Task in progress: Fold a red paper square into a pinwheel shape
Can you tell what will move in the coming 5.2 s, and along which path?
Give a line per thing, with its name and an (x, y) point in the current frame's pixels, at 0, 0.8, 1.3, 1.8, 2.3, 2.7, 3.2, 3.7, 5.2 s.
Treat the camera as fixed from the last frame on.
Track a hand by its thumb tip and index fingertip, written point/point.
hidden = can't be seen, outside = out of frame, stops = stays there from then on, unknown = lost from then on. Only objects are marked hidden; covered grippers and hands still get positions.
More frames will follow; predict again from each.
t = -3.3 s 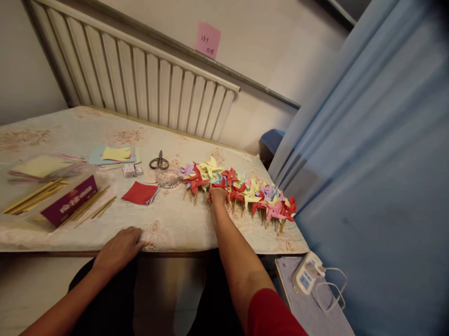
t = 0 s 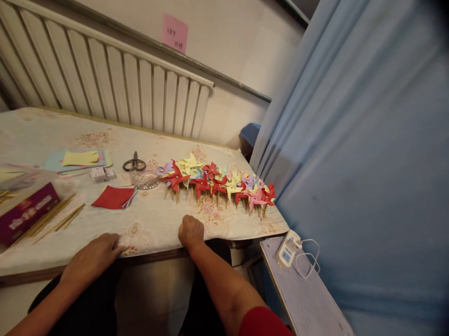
left hand: (125, 244)/(117, 250) (125, 244)/(117, 250) (125, 244)/(117, 250) (125, 245)/(117, 251) (124, 245)/(115, 251) (145, 227)/(140, 233) (154, 217)/(154, 219) (151, 218)/(158, 212) (148, 213)/(151, 213)
right hand: (184, 224)/(185, 222) (185, 224)/(185, 223) (185, 224)/(185, 223) (185, 224)/(185, 223) (186, 225)/(186, 225) (187, 225)/(186, 227) (185, 225)/(184, 226) (132, 202)/(127, 203) (129, 188)/(128, 192)

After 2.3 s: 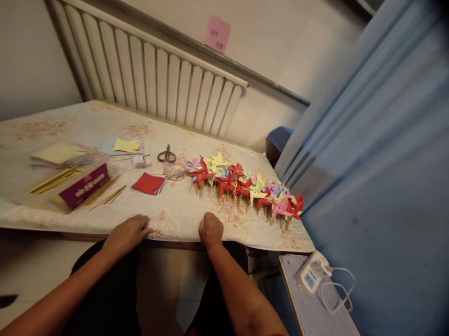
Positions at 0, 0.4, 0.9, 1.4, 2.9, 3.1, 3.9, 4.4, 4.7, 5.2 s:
red paper square: (149, 183) (149, 183) (149, 183) (149, 183) (148, 179) (151, 178) (150, 179) (175, 188) (187, 194) (193, 196)
left hand: (153, 226)/(145, 230) (171, 214)/(167, 219) (180, 206)/(179, 208) (177, 206)/(183, 202) (175, 202)/(177, 202) (165, 194)/(168, 194) (155, 181)/(158, 180) (176, 190)/(178, 192) (189, 194)/(192, 197) (193, 200)/(193, 202)
right hand: (206, 219)/(206, 219) (207, 220)/(206, 222) (206, 219)/(204, 220) (163, 189)/(160, 189) (162, 176)/(161, 179) (164, 175)/(162, 178) (163, 189)/(158, 189) (188, 193)/(189, 192) (190, 196)/(190, 197) (197, 197)/(197, 199)

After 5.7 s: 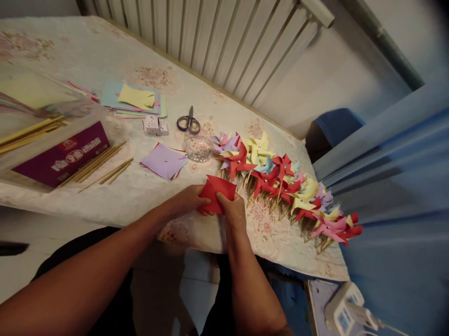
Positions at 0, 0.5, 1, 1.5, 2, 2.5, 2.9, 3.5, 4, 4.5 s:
red paper square: (217, 194) (220, 192) (222, 189) (218, 188) (216, 186) stops
left hand: (215, 203)/(215, 200) (211, 190)/(212, 194) (210, 197)/(211, 196) (213, 200)/(213, 200) (213, 197)/(210, 198) (212, 195)/(206, 199) (211, 194)/(206, 198) (213, 197)/(210, 195) (212, 196)/(208, 196) (210, 199)/(205, 196)

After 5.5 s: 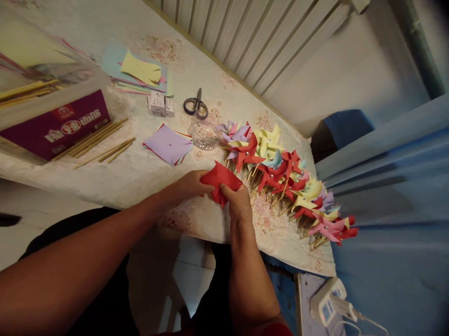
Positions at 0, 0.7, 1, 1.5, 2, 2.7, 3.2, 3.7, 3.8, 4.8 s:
red paper square: (220, 180) (221, 176) (220, 176) (215, 171) (208, 166) (215, 169) stops
left hand: (215, 190)/(216, 185) (220, 182)/(215, 187) (218, 183)/(213, 187) (214, 176)/(215, 175) (209, 168)/(206, 172) (214, 177)/(210, 184) (214, 178)/(209, 184) (214, 179)/(209, 183) (213, 179)/(209, 182) (212, 175)/(214, 175)
right hand: (219, 184)/(220, 179) (221, 179)/(221, 176) (220, 179)/(220, 175) (225, 180)/(224, 178) (217, 186)/(215, 178) (218, 179)/(216, 184) (217, 180)/(216, 186) (216, 180)/(215, 187) (216, 180)/(215, 187) (243, 176)/(242, 177)

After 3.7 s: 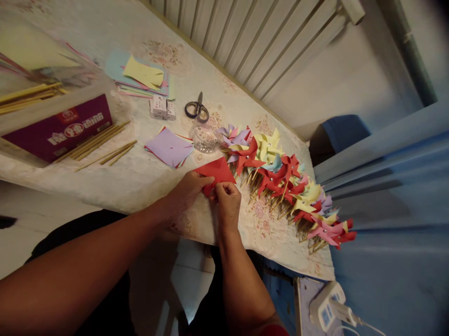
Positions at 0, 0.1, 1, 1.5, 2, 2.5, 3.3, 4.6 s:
red paper square: (216, 175) (216, 175) (214, 174) (218, 187) (220, 188) (227, 181) (222, 181) (219, 176)
left hand: (215, 182)/(210, 186) (214, 182)/(210, 186) (213, 178)/(215, 178) unknown
right hand: (217, 183)/(216, 190) (217, 184)/(216, 190) (244, 179)/(242, 180) (216, 189)/(216, 185) (216, 190)/(215, 185) (228, 181)/(229, 176) (223, 181)/(223, 175) (221, 182)/(219, 186)

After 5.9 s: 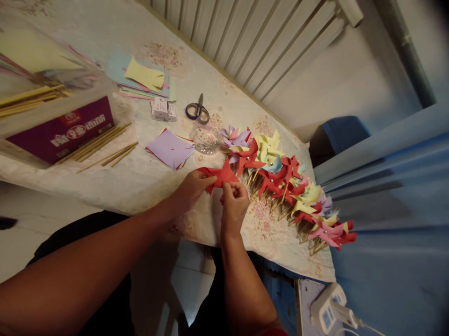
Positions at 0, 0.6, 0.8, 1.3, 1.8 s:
red paper square: (220, 177) (219, 192) (218, 194) (219, 190) (227, 184)
left hand: (218, 179)/(220, 180) (217, 194)/(219, 192) (216, 197)/(217, 196) (219, 187)/(216, 192) (224, 191)/(224, 186)
right hand: (227, 182)/(228, 185) (219, 192)/(219, 189) (216, 194)/(217, 195) (219, 190)/(221, 191) (228, 183)/(228, 180)

